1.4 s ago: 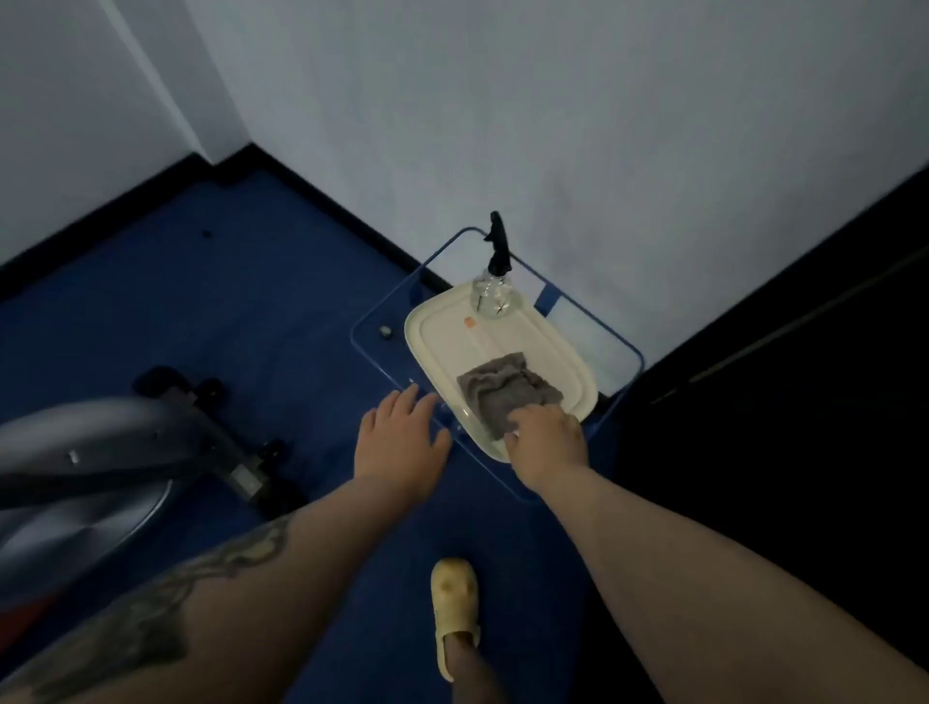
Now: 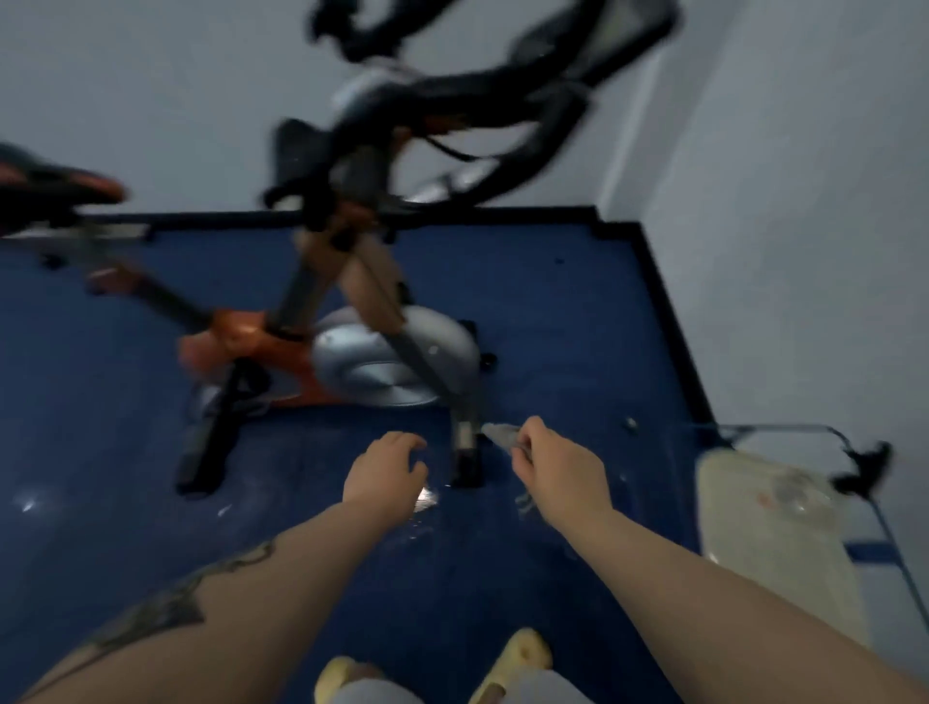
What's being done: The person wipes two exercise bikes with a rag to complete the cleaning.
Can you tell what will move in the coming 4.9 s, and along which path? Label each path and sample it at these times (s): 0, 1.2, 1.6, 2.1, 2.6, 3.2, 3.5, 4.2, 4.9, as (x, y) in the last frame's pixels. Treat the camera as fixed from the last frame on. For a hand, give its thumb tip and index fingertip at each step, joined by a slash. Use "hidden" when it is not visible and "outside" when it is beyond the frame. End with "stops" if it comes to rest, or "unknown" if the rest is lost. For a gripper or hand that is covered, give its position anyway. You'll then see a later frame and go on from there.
gray cloth rag: (505, 441) outside outside outside outside outside (21, 113) (145, 110) (241, 96)
left hand: (419, 460)/(423, 439) outside outside outside outside outside (33, 98)/(58, 103) (177, 74)/(198, 80) (289, 71)/(306, 83)
right hand: (517, 444)/(527, 448) outside outside outside outside outside (27, 109)/(24, 114) (145, 102)/(144, 109) (238, 84)/(233, 90)

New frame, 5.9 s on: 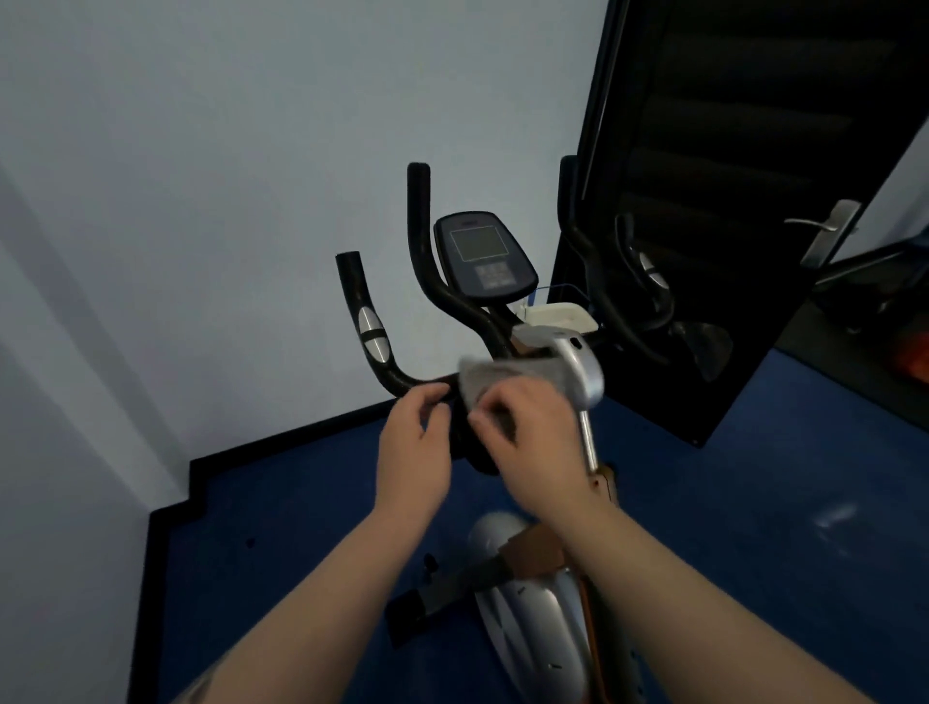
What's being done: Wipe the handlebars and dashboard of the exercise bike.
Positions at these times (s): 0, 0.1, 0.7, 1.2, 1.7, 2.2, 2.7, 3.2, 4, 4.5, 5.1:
gray cloth rag: (501, 377) (493, 392) (486, 413) (486, 403) (506, 404) (524, 398) (453, 401) (471, 405) (502, 380) (555, 345) (492, 344)
left hand: (439, 403)/(454, 385) (447, 405)/(466, 396) (450, 394)/(464, 383) (453, 394)/(472, 393) (450, 397)/(469, 395) (449, 398)/(472, 390) (428, 404)/(464, 392) (436, 400)/(469, 394) (465, 381)/(487, 387) (466, 372)/(477, 362) (472, 355)/(477, 356)
right hand: (474, 408)/(483, 418) (478, 420)/(474, 430) (496, 401)/(498, 383) (503, 359)/(501, 371) (517, 395)/(516, 378) (539, 390)/(535, 367) (466, 419)/(457, 396) (477, 389)/(466, 376) (513, 374)/(504, 380) (565, 336)/(560, 331) (494, 349)/(486, 331)

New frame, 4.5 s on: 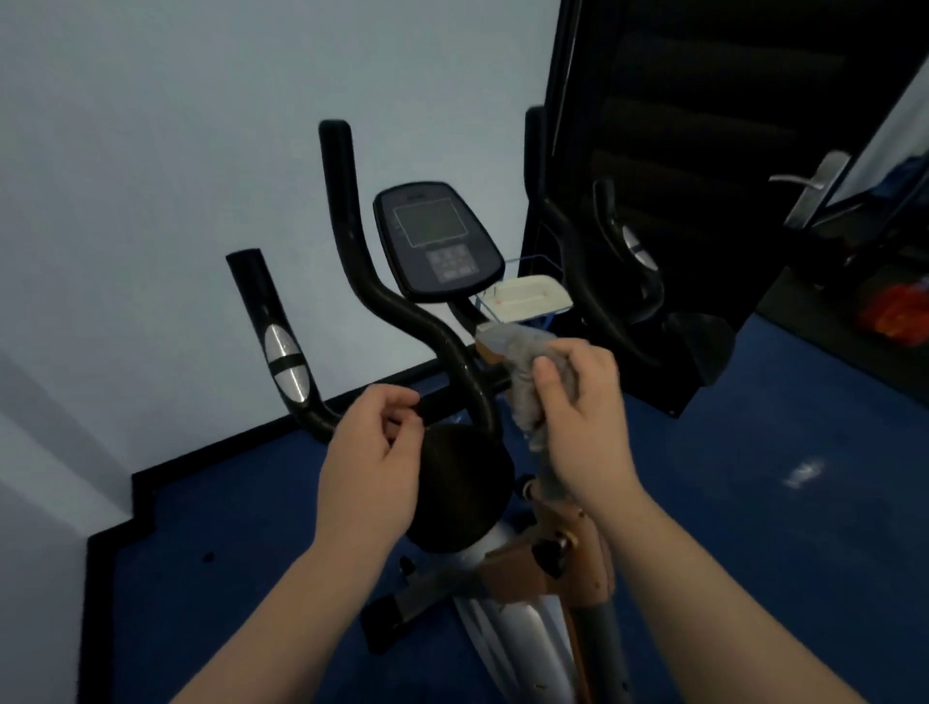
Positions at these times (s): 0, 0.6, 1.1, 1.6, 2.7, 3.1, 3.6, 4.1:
gray cloth rag: (527, 370) (447, 363) (485, 418) (437, 350) (382, 297) (375, 275) (345, 223) (368, 286)
left hand: (412, 412)/(425, 398) (421, 381)/(429, 380) (414, 385)/(425, 379) (414, 380)/(423, 378) (288, 250)/(293, 234) (286, 253)/(298, 246) stops
right hand: (540, 358)/(533, 352) (450, 369)/(439, 347) (479, 431)/(466, 410) (434, 357)/(425, 337) (375, 304)/(375, 291) (364, 291)/(374, 279) (337, 217)/(348, 215) (358, 295)/(360, 283)

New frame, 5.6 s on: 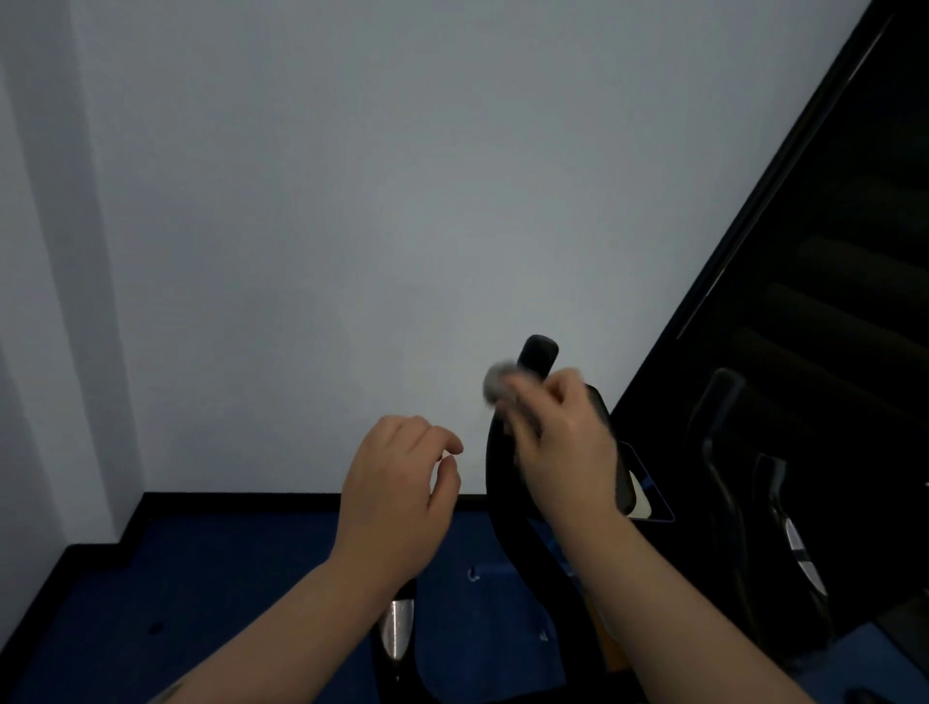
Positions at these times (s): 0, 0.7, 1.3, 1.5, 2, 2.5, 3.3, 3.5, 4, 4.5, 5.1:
gray cloth rag: (505, 388) (481, 430) (525, 473) (522, 533) (600, 631) (611, 669) outside (645, 659) (648, 683) (583, 598) outside
left hand: (443, 454)/(454, 456) (442, 456)/(454, 456) (444, 454)/(455, 452) (442, 454)/(453, 450) (524, 630)/(552, 614) outside outside outside/(587, 659) outside/(585, 660) outside/(567, 651) outside/(570, 667)
right hand: (503, 407)/(505, 386) (484, 436)/(477, 423) (509, 466)/(498, 451) (522, 543)/(509, 519) (586, 608)/(584, 602) (593, 634)/(599, 636) outside (633, 655)/(630, 654) (651, 664)/(650, 686) (592, 574)/(582, 566) outside

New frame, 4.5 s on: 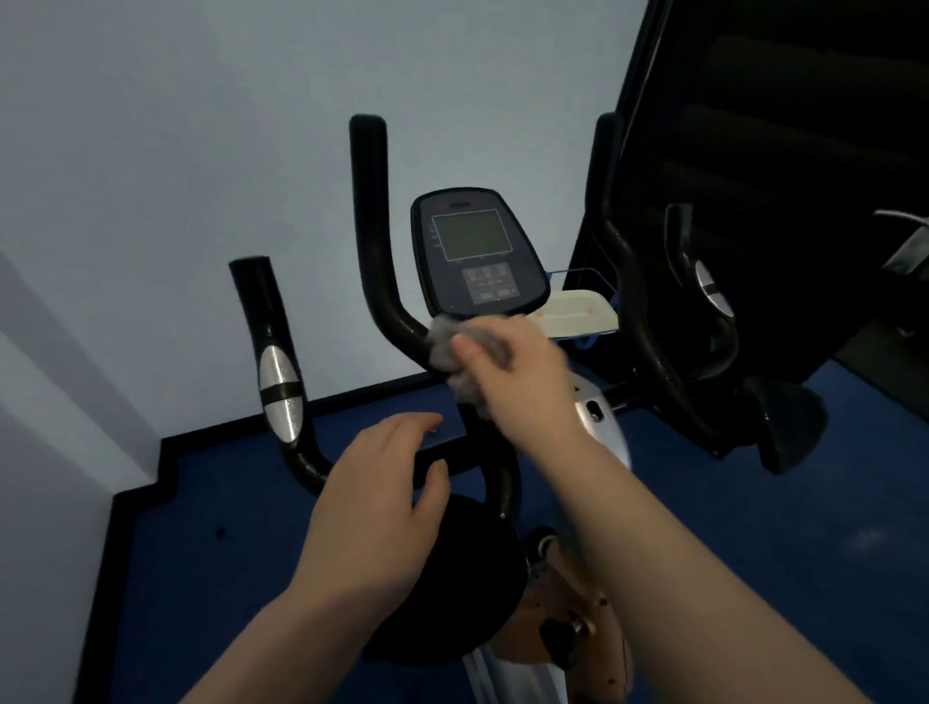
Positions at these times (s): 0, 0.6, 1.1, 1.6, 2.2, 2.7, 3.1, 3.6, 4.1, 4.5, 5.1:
gray cloth rag: (463, 357) (523, 502) (523, 390) (406, 456) (377, 476) (331, 466) (327, 443) (246, 363) (248, 347) (263, 320) (324, 426)
left hand: (447, 454)/(447, 398) (442, 459)/(447, 407) (438, 456)/(449, 408) (294, 395)/(316, 369) (273, 376)/(298, 349) (276, 289)/(300, 254) (251, 277)/(288, 256) (248, 279)/(287, 262) (208, 251)/(251, 250) (175, 242)/(203, 224) (299, 357)/(326, 378)
right hand: (464, 333)/(460, 332) (506, 500)/(496, 490) (522, 382)/(524, 408) (425, 443)/(413, 425) (369, 479)/(359, 455) (318, 462)/(338, 459) (278, 448)/(320, 445) (256, 338)/(275, 304) (256, 330)/(282, 317) (280, 291)/(286, 306) (301, 423)/(319, 425)

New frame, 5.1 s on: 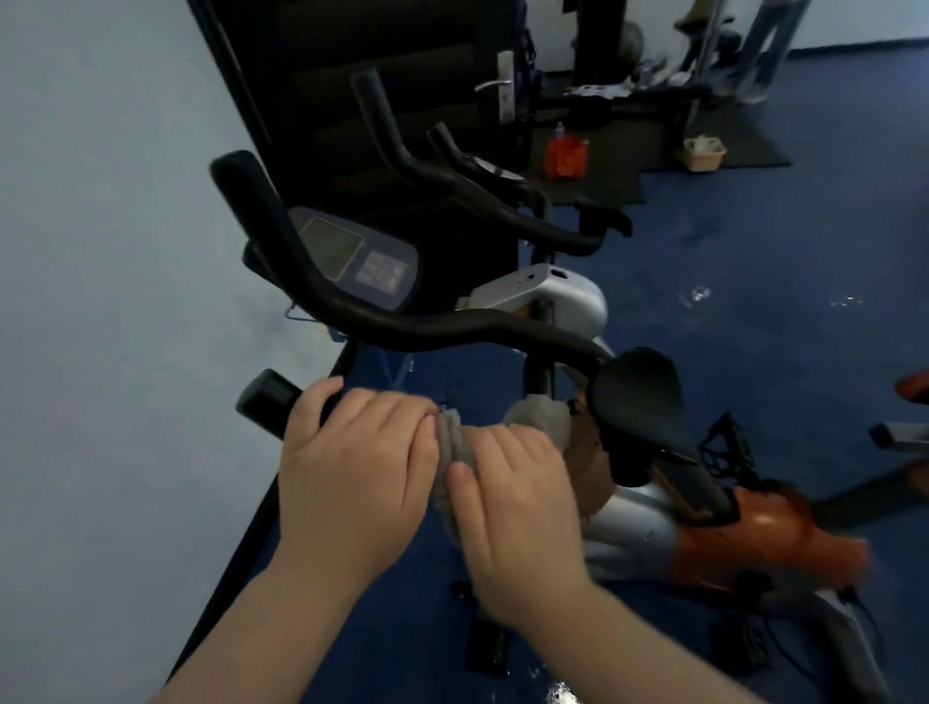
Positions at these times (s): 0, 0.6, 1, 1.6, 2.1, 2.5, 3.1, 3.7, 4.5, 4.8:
gray cloth rag: (472, 444) (523, 379) (523, 392) (474, 458) (297, 430) (261, 384) (513, 438) (524, 381) (322, 423) (451, 468)
left hand: (415, 408)/(421, 419) (428, 395)/(411, 450) (423, 394)/(407, 449) (308, 401)/(329, 372) (254, 427)/(249, 359) (258, 427)/(252, 351) (432, 426)/(445, 434) (432, 429)/(449, 426) (261, 423)/(266, 360) (390, 425)/(365, 359)
right hand: (465, 457)/(454, 458) (525, 376)/(548, 384) (516, 394)/(541, 395) (433, 493)/(464, 424) (271, 384)/(272, 365) (269, 427)/(254, 372) (492, 431)/(538, 374) (522, 408)/(534, 385) (326, 466)/(342, 403) (450, 496)/(453, 441)

